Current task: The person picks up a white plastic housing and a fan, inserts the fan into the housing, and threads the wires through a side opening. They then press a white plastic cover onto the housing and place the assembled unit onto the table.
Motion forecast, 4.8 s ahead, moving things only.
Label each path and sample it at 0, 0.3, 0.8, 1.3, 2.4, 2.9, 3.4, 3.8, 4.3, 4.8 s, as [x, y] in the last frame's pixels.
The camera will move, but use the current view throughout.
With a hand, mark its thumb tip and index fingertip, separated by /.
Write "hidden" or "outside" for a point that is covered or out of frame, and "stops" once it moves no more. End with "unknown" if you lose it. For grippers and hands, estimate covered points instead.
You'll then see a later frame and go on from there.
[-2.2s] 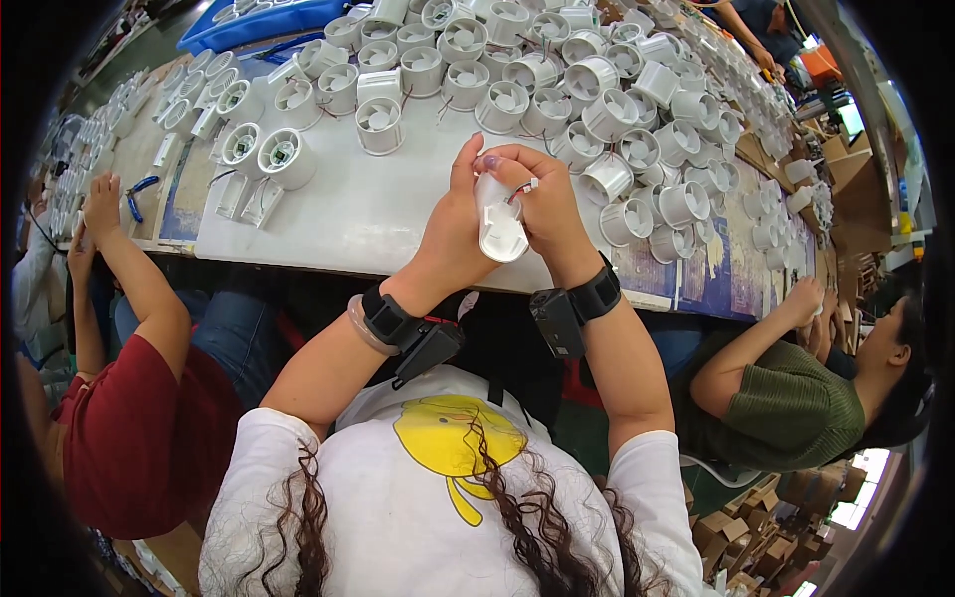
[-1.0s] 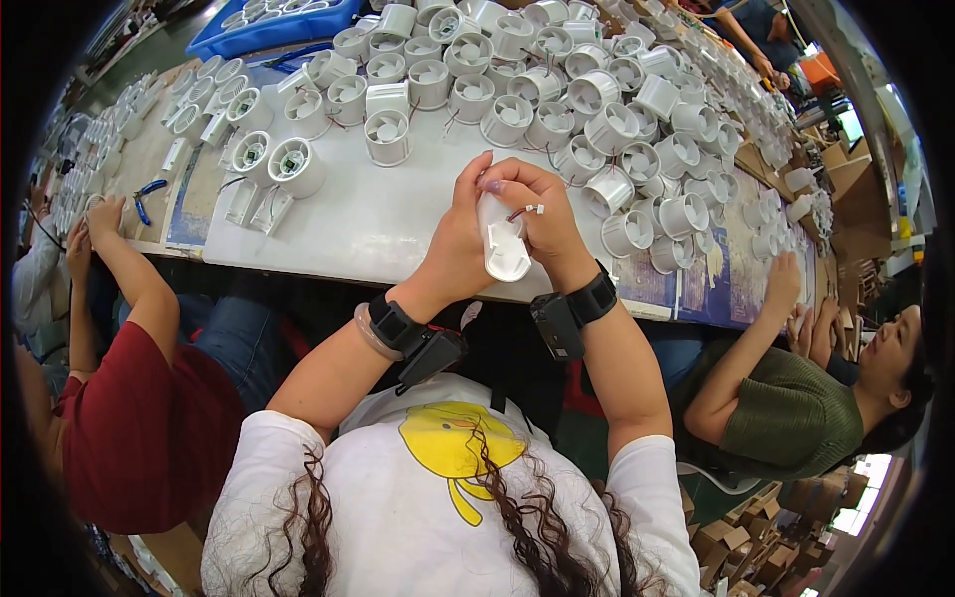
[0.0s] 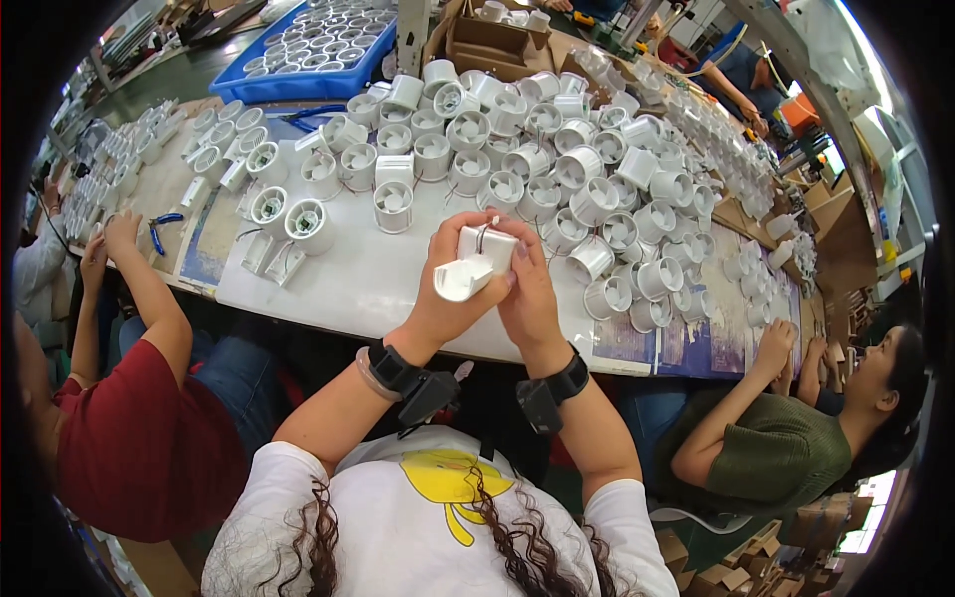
white fan housing with handle and wires: [477, 260] [479, 264] [500, 260] [511, 265] [485, 237] [485, 245] [493, 246] [516, 237] [480, 259] [517, 248]
left hand: [501, 279]/[479, 214] [507, 274]/[486, 215] [486, 255]/[492, 210] [485, 249]/[497, 221] [476, 257]/[475, 193] [478, 240]/[482, 213] [487, 252]/[485, 206] [479, 226]/[464, 187] [517, 261]/[495, 202] [496, 249]/[499, 192]
right hand: [518, 243]/[497, 220] [524, 238]/[502, 223] [535, 234]/[511, 223] [544, 226]/[516, 220] [481, 284]/[510, 205] [497, 248]/[498, 208] [498, 233]/[498, 206] [562, 213]/[540, 198] [532, 236]/[507, 212] [550, 231]/[530, 209]

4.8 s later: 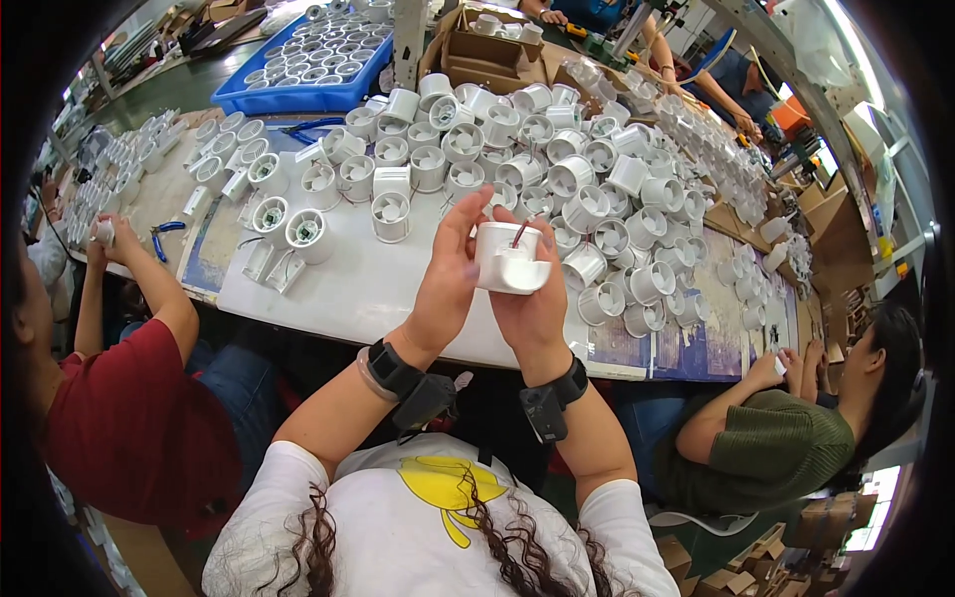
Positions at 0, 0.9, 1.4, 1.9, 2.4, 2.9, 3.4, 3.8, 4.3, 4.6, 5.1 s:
white fan housing with handle and wires: [509, 258] [538, 271] [541, 268] [535, 270] [505, 263] [510, 283] [514, 270] [526, 255] [452, 247] [451, 247] [456, 262]
left hand: [487, 258]/[490, 203] [514, 269]/[525, 235] [518, 270]/[521, 230] [504, 263]/[516, 240] [460, 233]/[478, 225] [487, 270]/[495, 252] [513, 302]/[504, 237] [510, 302]/[490, 222] [423, 208]/[477, 196] [423, 215]/[475, 200] [424, 227]/[479, 222]
right hand: [540, 241]/[521, 220] [572, 237]/[548, 232] [567, 235]/[542, 226] [564, 238]/[537, 231] [529, 252]/[511, 226] [506, 281]/[516, 228] [543, 256]/[529, 224] [547, 239]/[535, 215] [467, 290]/[506, 202] [465, 292]/[494, 218] [466, 300]/[472, 232]

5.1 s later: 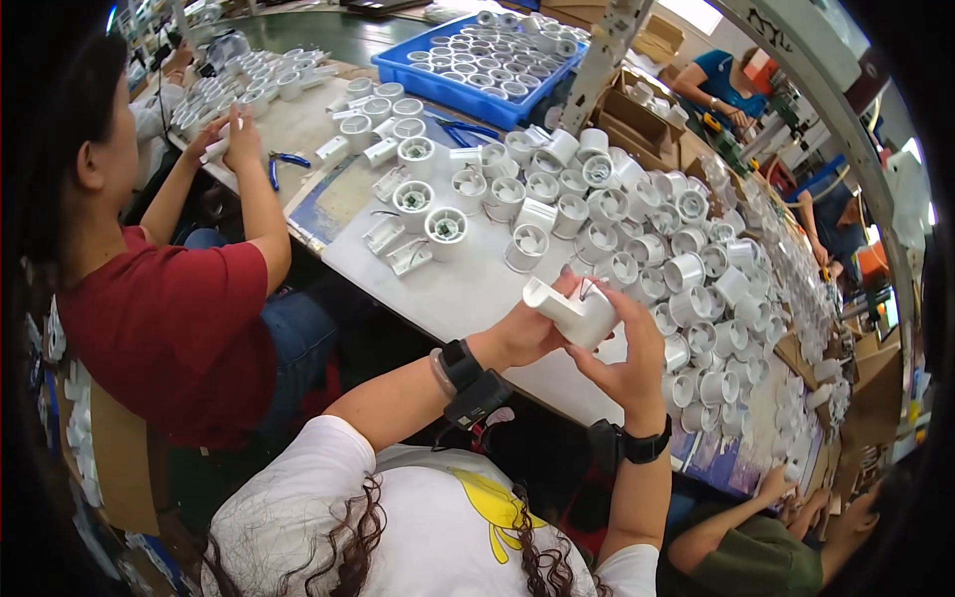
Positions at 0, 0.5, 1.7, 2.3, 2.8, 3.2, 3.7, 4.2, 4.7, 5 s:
white fan housing with handle and wires: [577, 312] [528, 295] [464, 246] [426, 201] [409, 180] [395, 183] stops
assembled white fan with circuit board: [410, 206] [410, 206] [410, 206] [366, 166] [347, 157] stops
empty white housing with grille: hidden hidden hidden hidden hidden hidden hidden [497, 74] [598, 267] [609, 296]
left hand: [564, 271]/[605, 283] [510, 328]/[517, 267] [478, 264]/[463, 210] [441, 219]/[425, 173] [423, 197]/[404, 155] [432, 154]/[409, 122] [424, 134]/[403, 106] [490, 63]/[484, 59] [580, 219]/[612, 241] [586, 245]/[626, 278]
right hand: [575, 348]/[607, 292] [541, 326]/[535, 286] [548, 355]/[549, 330] [549, 357]/[549, 335] unknown

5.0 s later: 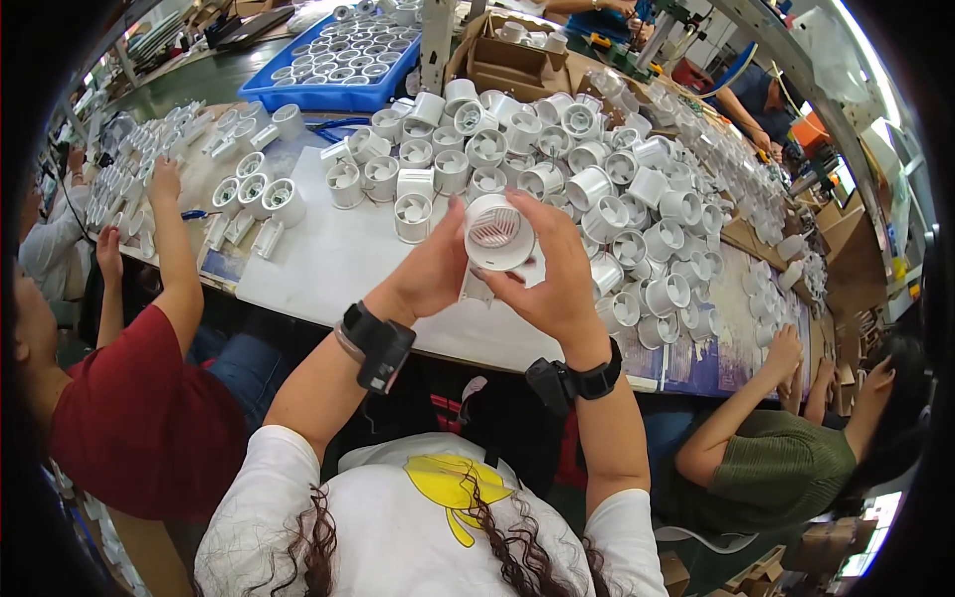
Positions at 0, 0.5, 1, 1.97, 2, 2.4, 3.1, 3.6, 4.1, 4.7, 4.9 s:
empty white housing with grille: [497, 237] [493, 237] [469, 239] [461, 246] [458, 244] [460, 257] [427, 223] [383, 214] [351, 174] [351, 184] [367, 187]
white fan module with wires: hidden hidden hidden [559, 225] [551, 233] [523, 261] [487, 232] [404, 183] [378, 163] [395, 174] [395, 174]
left hand: [457, 194]/[516, 214] [445, 205]/[510, 232] [472, 242]/[460, 221] [420, 216]/[476, 237] [417, 216]/[474, 236] [416, 220]/[480, 234] [391, 200]/[436, 207] [338, 194]/[382, 193] [315, 164]/[359, 170] [310, 174]/[349, 168] [324, 177]/[365, 170]
right hand: [487, 270]/[515, 195] [477, 289]/[517, 237] [507, 295]/[526, 268] [568, 242]/[571, 209] [561, 247]/[565, 213] [513, 280]/[530, 232] [469, 249]/[484, 203] [386, 216]/[407, 171] [360, 189]/[373, 160] [536, 278]/[579, 230] [660, 333]/[723, 307]

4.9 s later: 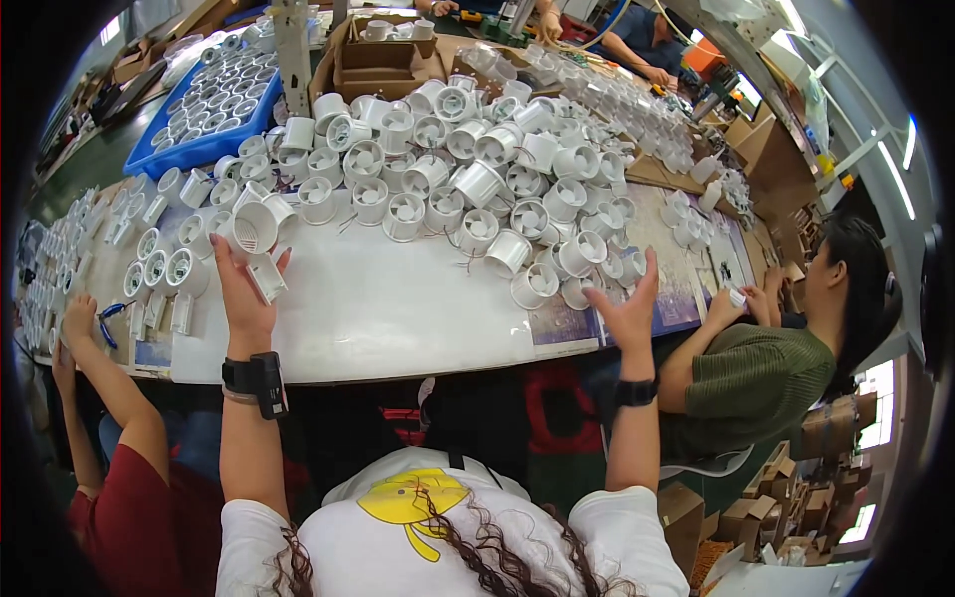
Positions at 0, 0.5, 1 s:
empty white housing with grille: [257, 236] [520, 327] [521, 303]
left hand: [214, 240]/[251, 219] [494, 283]/[527, 309] [507, 277]/[529, 296]
right hand: [585, 292]/[642, 250] [566, 302]/[598, 241] [534, 309]/[559, 250]

